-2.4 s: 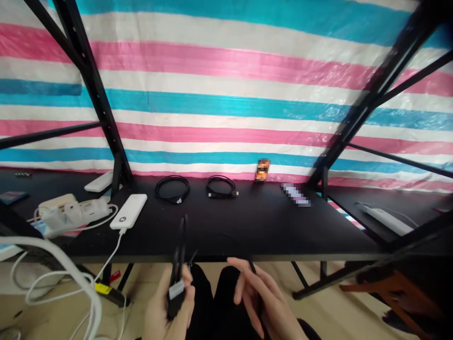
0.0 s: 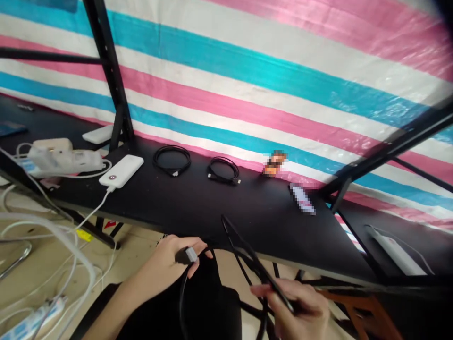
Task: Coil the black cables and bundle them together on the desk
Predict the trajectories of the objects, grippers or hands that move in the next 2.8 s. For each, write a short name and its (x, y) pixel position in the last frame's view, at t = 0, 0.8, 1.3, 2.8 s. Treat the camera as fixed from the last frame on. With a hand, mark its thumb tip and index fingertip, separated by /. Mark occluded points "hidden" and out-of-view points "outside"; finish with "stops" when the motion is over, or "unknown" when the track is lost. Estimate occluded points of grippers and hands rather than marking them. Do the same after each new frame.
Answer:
black cable: (237, 264) (209, 295) outside (235, 258)
left hand: (200, 249)/(208, 258) (97, 221)/(110, 233) (143, 255)/(139, 260) (190, 257)/(195, 254)
right hand: (262, 282)/(266, 286) outside outside (275, 280)/(253, 263)

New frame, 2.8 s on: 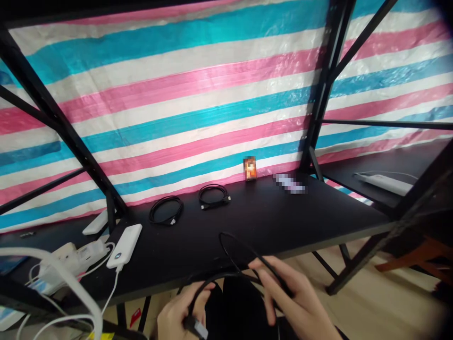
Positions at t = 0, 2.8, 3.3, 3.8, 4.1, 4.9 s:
black cable: (235, 269) hidden hidden (218, 226) (209, 241) (237, 256)

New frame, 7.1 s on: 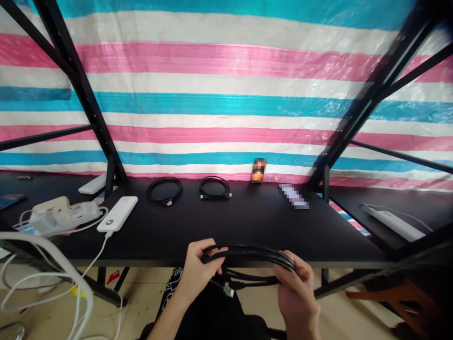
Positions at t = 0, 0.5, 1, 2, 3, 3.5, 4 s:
black cable: (249, 262) (238, 247) (245, 242) (243, 269) (275, 259) (243, 267) (237, 281)
left hand: (230, 251)/(215, 263) (211, 228)/(199, 249) (222, 245)/(204, 267) (226, 258)/(210, 270) (204, 290)/(221, 247) (197, 237)/(212, 241) (222, 257)/(212, 274)
right hand: (277, 259)/(288, 279) (262, 245)/(270, 265) (274, 251)/(287, 280) (260, 258)/(260, 262) (337, 275)/(315, 280) (282, 249)/(271, 258) (257, 246)/(248, 242)

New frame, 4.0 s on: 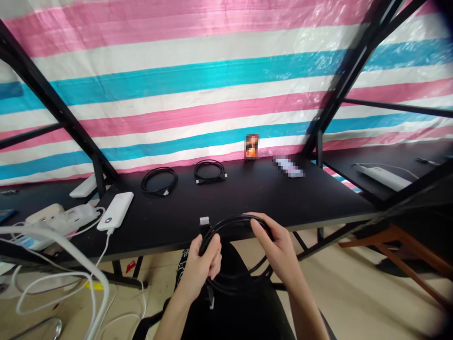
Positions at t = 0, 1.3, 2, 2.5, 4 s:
black cable: (237, 253) (211, 163) (211, 164) (211, 168) (209, 171)
left hand: (220, 234)/(214, 251) (205, 166)/(206, 172) (204, 165)/(206, 169) (208, 169)/(207, 173) (182, 179)/(176, 177)
right hand: (253, 219)/(245, 216) (221, 163)/(220, 172) (221, 162)/(222, 167) (221, 168)/(223, 173) (232, 166)/(234, 170)

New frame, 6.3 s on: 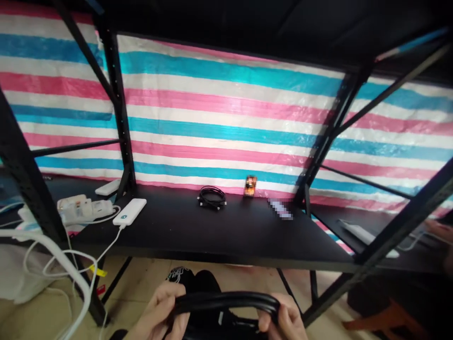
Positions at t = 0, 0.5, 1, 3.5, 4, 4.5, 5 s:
black cable: (226, 307) (206, 321) (196, 300) (196, 238) (192, 243) (192, 243) (192, 253)
left hand: (171, 293)/(180, 297) (200, 278)/(198, 321) (159, 252)/(157, 279) (197, 245)/(190, 253) (176, 237)/(160, 256) (154, 234)/(140, 255) (175, 244)/(163, 261)

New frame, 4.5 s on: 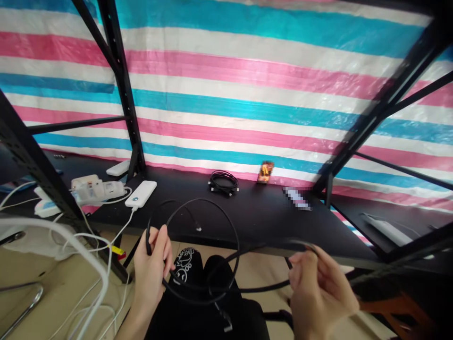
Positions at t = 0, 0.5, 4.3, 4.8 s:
black cable: (219, 255) (222, 262) (225, 231) (241, 230)
left hand: (169, 227)/(155, 248) (192, 238)/(179, 254) unknown
right hand: (304, 249)/(304, 242) (285, 237)/(283, 240) (308, 245)/(302, 237) (282, 231)/(286, 235)

